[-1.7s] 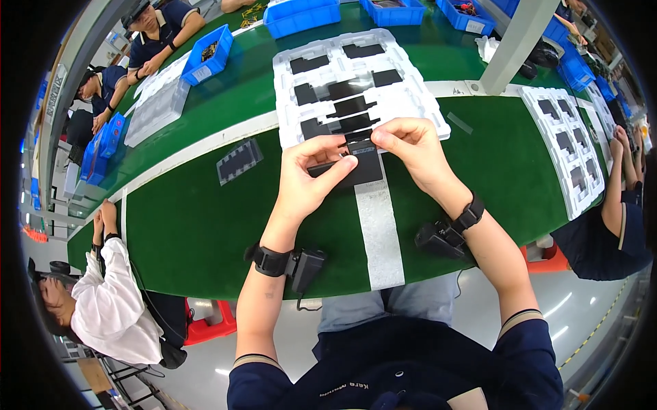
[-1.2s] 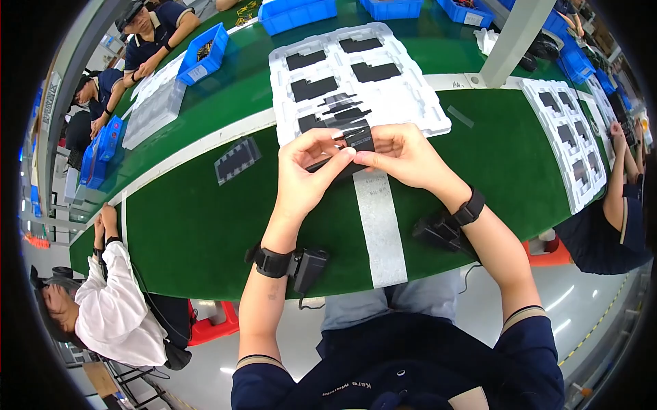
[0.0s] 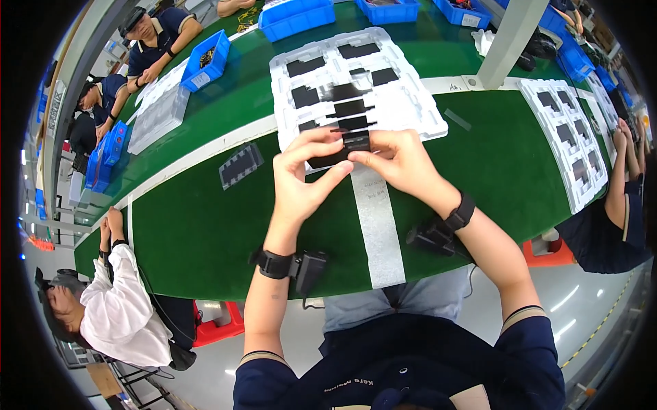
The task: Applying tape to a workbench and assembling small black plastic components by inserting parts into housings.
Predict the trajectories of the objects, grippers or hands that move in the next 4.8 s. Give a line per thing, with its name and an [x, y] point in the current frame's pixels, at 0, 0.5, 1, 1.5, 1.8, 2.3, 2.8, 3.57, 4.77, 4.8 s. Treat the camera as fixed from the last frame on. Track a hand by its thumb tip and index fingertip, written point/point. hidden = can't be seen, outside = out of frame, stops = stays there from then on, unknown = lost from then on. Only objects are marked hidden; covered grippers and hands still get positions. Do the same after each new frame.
flat black battery-like component: [335, 158] [333, 182] [335, 160] [329, 153] [329, 151] [328, 153] [326, 156] [330, 176] [365, 154] [366, 155]
clear sheet of black tape strips: [349, 111] [329, 130] [349, 101] [367, 103] [366, 108] [365, 118] stops
left hand: [347, 165]/[343, 146] [334, 168]/[328, 164] [340, 150]/[338, 143] [336, 145]/[332, 149] [329, 139]/[328, 142] [331, 143]/[329, 143] [329, 147]/[326, 146] [337, 159]/[330, 165] [344, 158]/[345, 148] [345, 159]/[345, 148]
right hand: [353, 154]/[366, 150] [351, 178]/[374, 173] [347, 158]/[354, 158] [375, 118]/[379, 131] [365, 131]/[357, 129] [365, 145]/[356, 128] [363, 148]/[358, 135] [361, 177]/[367, 179] [362, 145]/[358, 124] [361, 144]/[359, 126]

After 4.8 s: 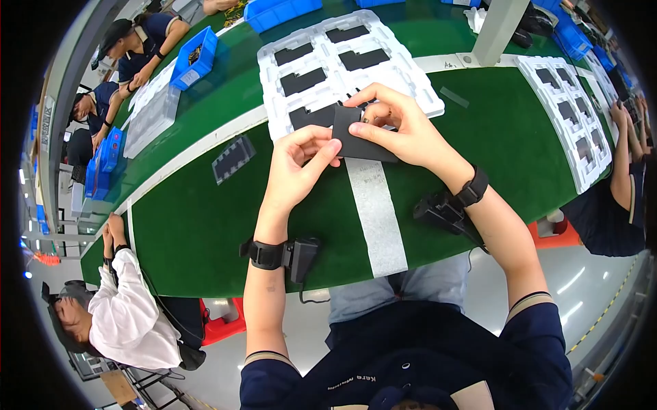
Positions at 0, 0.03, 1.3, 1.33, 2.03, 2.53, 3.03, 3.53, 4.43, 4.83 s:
flat black battery-like component: [359, 138] [360, 138] [404, 81] [404, 80] [395, 88] [389, 90] [377, 91] [373, 94] [391, 87] [391, 87]
clear sheet of black tape strips: [355, 97] [355, 97] [355, 97] [355, 97] [355, 97] [355, 97] [355, 97] [355, 102] [343, 143] [337, 154]
left hand: [338, 143]/[338, 133] [339, 144]/[339, 133] [326, 133]/[323, 120] [326, 132]/[324, 121] [322, 133]/[320, 128] [322, 134]/[322, 130] [328, 140]/[326, 123] [349, 160]/[336, 115] [330, 137]/[313, 122] [332, 138]/[323, 119]
right hand: [355, 128]/[350, 108] [355, 128]/[352, 109] [416, 69]/[422, 60] [417, 69]/[422, 60] [413, 73]/[416, 64] [399, 92]/[406, 68] [388, 104]/[387, 83] [369, 117]/[366, 95] [354, 124]/[344, 90] [353, 143]/[340, 133]

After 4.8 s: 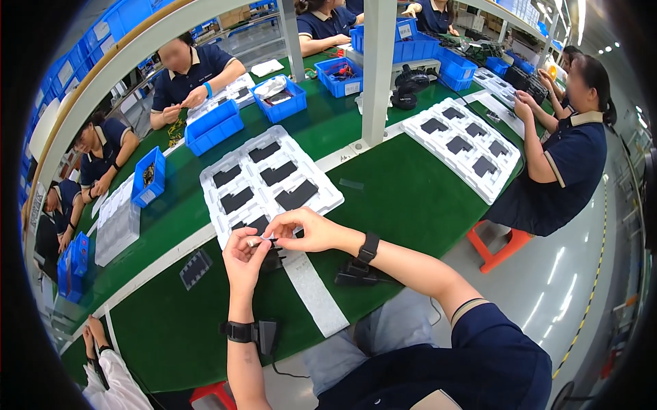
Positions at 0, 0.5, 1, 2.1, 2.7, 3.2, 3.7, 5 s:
clear sheet of black tape strips: [270, 253] [268, 250] [270, 252] [271, 252] [286, 263] [290, 265] [295, 272] [295, 272]
small clear backing strip: hidden hidden hidden [267, 239] [266, 228] [267, 227] hidden [345, 179]
left hand: [266, 243]/[256, 230] [268, 242]/[267, 236] [272, 245]/[272, 243] [273, 248]/[271, 247] [291, 266]/[288, 251] [299, 273]/[292, 250] [248, 241]/[241, 232] [239, 247]/[231, 229]
right hand: [280, 243]/[270, 238] [277, 240]/[270, 231] [276, 243]/[276, 237] [278, 241]/[280, 237] [278, 234]/[279, 231] [279, 232]/[281, 229] [344, 176]/[347, 176] [297, 236]/[289, 225]

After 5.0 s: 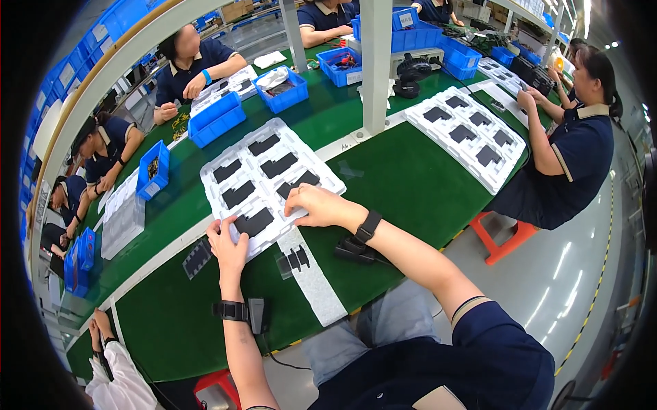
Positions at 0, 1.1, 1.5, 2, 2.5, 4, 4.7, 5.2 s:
flat black battery-like component: [254, 221] [283, 225] stops
left hand: [241, 237]/[233, 219] [266, 230]/[263, 223] [269, 229]/[267, 227] stops
right hand: [298, 225]/[290, 215] [283, 231]/[277, 220] [280, 228]/[279, 220] stops

